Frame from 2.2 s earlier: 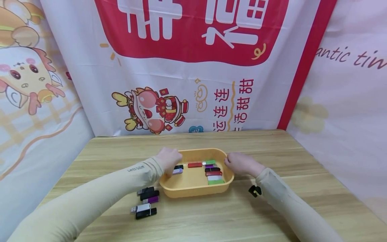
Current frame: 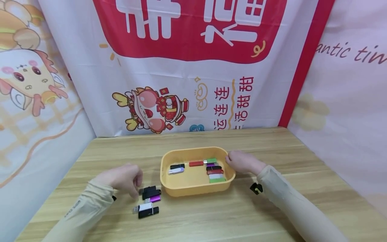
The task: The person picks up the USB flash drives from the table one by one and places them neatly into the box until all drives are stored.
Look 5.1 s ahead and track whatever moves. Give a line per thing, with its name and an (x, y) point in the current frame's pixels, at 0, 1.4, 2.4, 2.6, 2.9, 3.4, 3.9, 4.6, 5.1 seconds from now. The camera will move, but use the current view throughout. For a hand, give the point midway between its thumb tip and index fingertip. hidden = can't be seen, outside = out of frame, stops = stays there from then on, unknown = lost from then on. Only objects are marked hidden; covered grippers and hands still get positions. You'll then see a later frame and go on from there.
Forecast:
short black USB flash drive: (148, 190) (149, 189) (149, 188) (149, 189) (148, 188) (148, 183) (144, 179) (145, 170) (153, 160)
left hand: (134, 192) (137, 192) (138, 192) (138, 192) (137, 190) (137, 185) (133, 182) (134, 174) (144, 167)

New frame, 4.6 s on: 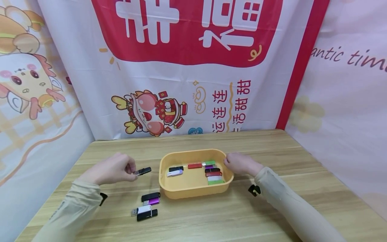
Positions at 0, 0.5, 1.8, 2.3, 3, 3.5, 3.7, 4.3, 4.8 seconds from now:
short black USB flash drive: (143, 171) (152, 162) (176, 177) stops
left hand: (133, 175) (143, 169) (166, 173) (167, 174) (167, 173) (171, 163) (165, 162) (145, 182) (139, 197)

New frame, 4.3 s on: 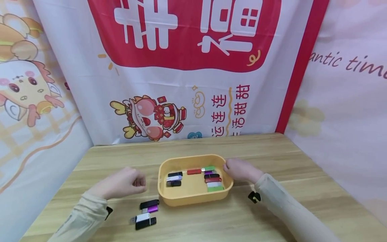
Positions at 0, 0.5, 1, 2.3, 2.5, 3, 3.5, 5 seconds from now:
long black USB flash drive: (149, 204) (149, 204) (150, 203) (149, 203) (149, 201) (149, 200) (147, 197) (143, 183)
left hand: (143, 189) (138, 204) (138, 206) (137, 206) (137, 205) (137, 203) (135, 201) (133, 188)

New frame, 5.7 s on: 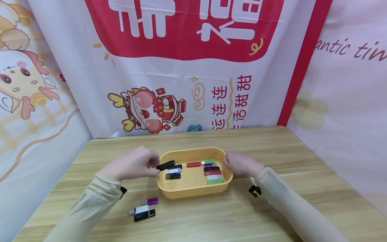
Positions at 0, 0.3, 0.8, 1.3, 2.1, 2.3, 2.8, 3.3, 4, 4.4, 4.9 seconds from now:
long black USB flash drive: (166, 165) (174, 165) (176, 173) (174, 177) (174, 181) stops
left hand: (155, 170) (163, 170) (166, 175) (164, 177) (162, 178) (165, 174) (157, 162) (143, 171) (137, 188) (138, 193) (142, 198)

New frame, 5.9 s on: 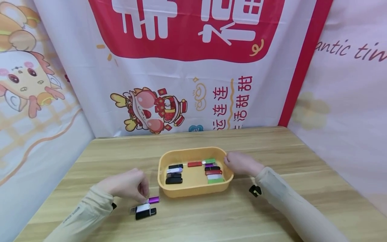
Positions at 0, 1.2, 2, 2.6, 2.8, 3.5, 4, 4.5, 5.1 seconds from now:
purple USB flash drive: (153, 200) (153, 201) (153, 195) (142, 180) (144, 178) (169, 171) (176, 175) (176, 186) (174, 187)
left hand: (143, 198) (143, 199) (142, 197) (131, 186) (133, 185) (157, 175) (163, 177) (168, 182) (167, 179)

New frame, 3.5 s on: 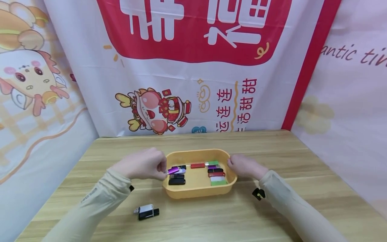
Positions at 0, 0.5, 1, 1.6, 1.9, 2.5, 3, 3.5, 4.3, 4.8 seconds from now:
purple USB flash drive: (172, 171) (179, 175) (179, 187) stops
left hand: (161, 175) (167, 177) (171, 182) (170, 179) (167, 172) (142, 187) (138, 196) (134, 204) (132, 211) (132, 212)

